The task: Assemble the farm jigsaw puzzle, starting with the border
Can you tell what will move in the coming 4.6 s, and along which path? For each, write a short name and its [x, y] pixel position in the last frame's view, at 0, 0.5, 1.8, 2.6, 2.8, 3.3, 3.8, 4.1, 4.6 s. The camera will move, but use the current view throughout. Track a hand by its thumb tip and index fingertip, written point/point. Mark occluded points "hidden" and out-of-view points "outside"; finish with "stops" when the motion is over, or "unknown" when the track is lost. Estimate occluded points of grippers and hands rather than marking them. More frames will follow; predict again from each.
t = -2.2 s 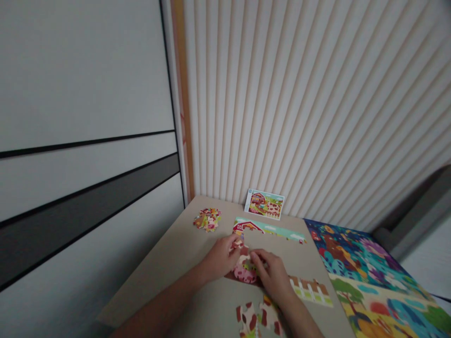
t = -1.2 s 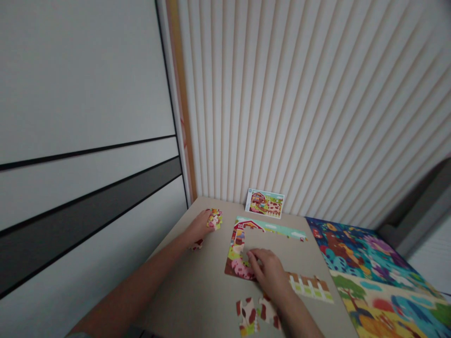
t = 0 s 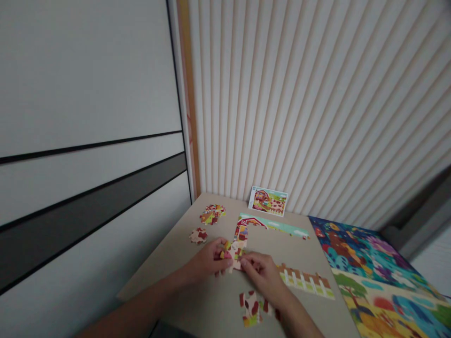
bunch of red barn puzzle pieces: [210, 216] [210, 216] [245, 237] [249, 239] [238, 251] [227, 258] [202, 241] stops
bunch of multicoloured puzzle pieces: hidden hidden [216, 210] [216, 210] [216, 210] [216, 210] [216, 210] [216, 209] [226, 207]
bunch of green and cream puzzle pieces: [232, 253] [203, 236] [200, 237] [200, 237] [200, 237] [200, 237] hidden hidden hidden
left hand: [231, 260]/[230, 250] [201, 235]/[204, 227] [244, 237]/[244, 233] [242, 249]/[242, 229] [239, 259]/[239, 245] [225, 261]/[227, 252] [212, 222]/[209, 215] [218, 209]/[214, 208] [223, 207]/[224, 205]
right hand: [244, 258]/[241, 268] [243, 261]/[238, 265] [257, 244]/[251, 245] [264, 240]/[260, 247] [249, 252]/[242, 257] [243, 259]/[238, 268] [244, 257]/[237, 266] [244, 256]/[239, 265] [249, 250]/[243, 251]

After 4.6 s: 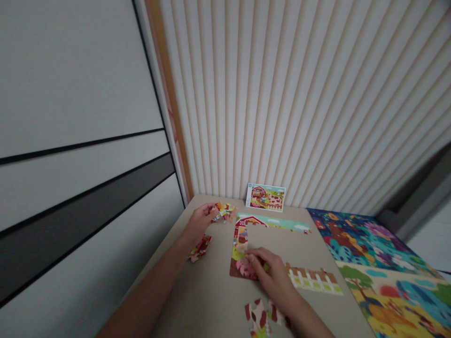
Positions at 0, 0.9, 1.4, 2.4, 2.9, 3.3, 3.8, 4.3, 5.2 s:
red barn window puzzle piece: hidden hidden hidden [216, 211] [216, 211] [216, 211] [215, 212] [225, 217] [225, 217]
yellow-green puzzle piece: hidden [212, 213] [212, 213] [205, 217] [195, 207] [198, 203] [194, 206] [202, 210] [205, 212]
bunch of multicoloured puzzle pieces: [223, 210] [257, 236] [251, 243] [255, 248] [253, 249] [225, 252] [199, 263] stops
left hand: [220, 210]/[220, 207] [247, 242]/[247, 232] [250, 247]/[246, 244] [208, 226]/[205, 210] [204, 209]/[203, 207] [194, 202]/[196, 202] [191, 204]/[194, 206] [199, 207]/[201, 208] [201, 210]/[202, 208]
right hand: [252, 257]/[245, 257] [273, 238]/[271, 225] [257, 251]/[255, 239] [255, 251]/[255, 242] [255, 251]/[254, 241] [226, 255]/[225, 241] [216, 226]/[214, 220] [229, 222]/[228, 214] [243, 221]/[240, 216]

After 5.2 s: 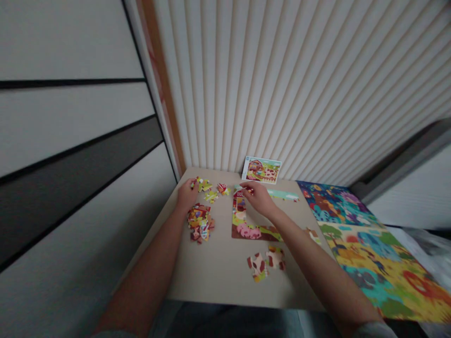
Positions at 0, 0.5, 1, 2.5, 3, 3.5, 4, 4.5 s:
cow puzzle piece with yellow patch: [276, 258] [274, 257] [296, 254] [305, 221] [305, 223] [307, 222] [313, 217] [308, 222]
left hand: [199, 183]/[199, 182] [199, 186]/[196, 185] [219, 191]/[221, 186] [238, 219]/[240, 210] stops
right hand: [244, 193]/[241, 188] [281, 267]/[280, 247] [308, 256]/[301, 245] [313, 219]/[309, 217] [313, 221]/[309, 217] [317, 218]/[313, 219] [320, 219]/[319, 221] [317, 225]/[316, 231]

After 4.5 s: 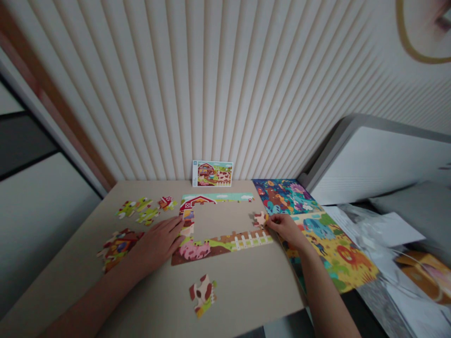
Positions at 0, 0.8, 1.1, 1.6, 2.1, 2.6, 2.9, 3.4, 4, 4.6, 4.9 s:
cow puzzle piece with green edge: [203, 295] [203, 295] [203, 295] [203, 295] [204, 292] [257, 206] [260, 205] [263, 205] [260, 205] [253, 210] [253, 212]
right hand: [268, 222]/[268, 228] [266, 225]/[262, 213] [266, 226]/[259, 220] [239, 251]/[235, 251] [203, 317]/[203, 285] [262, 207]/[260, 200] [265, 203]/[264, 195] [266, 200]/[264, 198] [265, 202]/[262, 197] [255, 208]/[253, 205] [253, 208]/[252, 206]

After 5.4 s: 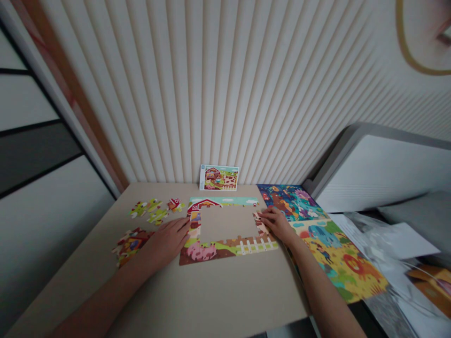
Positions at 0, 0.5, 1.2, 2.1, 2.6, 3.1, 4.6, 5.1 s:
red barn window puzzle piece: [174, 205] [174, 205] [174, 205] [174, 205] [174, 205] [174, 205] [180, 201] [210, 214]
left hand: [187, 233]/[193, 226] [187, 233]/[194, 226] [188, 233]/[193, 226] [200, 262]/[207, 249] [211, 291]/[215, 264] [208, 292]/[215, 268] [183, 210]/[180, 195] [210, 225]/[206, 201]
right hand: [262, 219]/[258, 215] [261, 218]/[257, 218] [263, 230]/[254, 223] [263, 226]/[259, 222] [264, 233]/[259, 220] [262, 234]/[257, 225] [207, 230]/[202, 227] [215, 216]/[208, 219]

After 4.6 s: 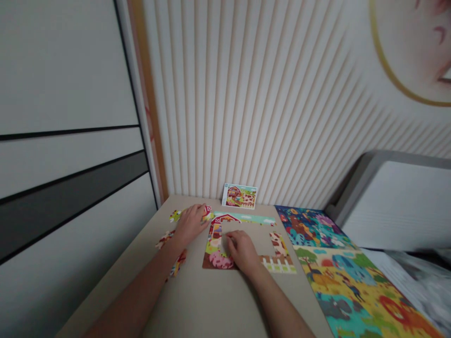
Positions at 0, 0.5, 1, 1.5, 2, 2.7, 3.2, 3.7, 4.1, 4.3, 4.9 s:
red barn window puzzle piece: [207, 212] [232, 224] [231, 226] [249, 219] [239, 227] [225, 232] [229, 233] [195, 276] [191, 286] stops
bunch of multicoloured puzzle pieces: [170, 261] [170, 261] [170, 261] [170, 261] [170, 261] [170, 261] [170, 261] [172, 264] [163, 272] [160, 275] [153, 281]
left hand: [209, 220]/[207, 207] [231, 235]/[229, 213] [232, 237]/[229, 219] [224, 230]/[221, 219] [218, 233]/[220, 231] [212, 235]/[219, 230] [217, 234]/[221, 230] [172, 270]/[175, 255] [162, 282]/[164, 257] [156, 283]/[163, 260] [174, 268]/[175, 265]
right hand: [228, 239]/[224, 237] [237, 226]/[230, 229] [242, 224]/[236, 220] [256, 218]/[257, 214] [247, 224]/[246, 221] [233, 230]/[232, 226] [238, 228]/[237, 225] [209, 267]/[208, 265] [205, 274]/[206, 273] [202, 269]/[203, 273] [203, 267]/[202, 272]

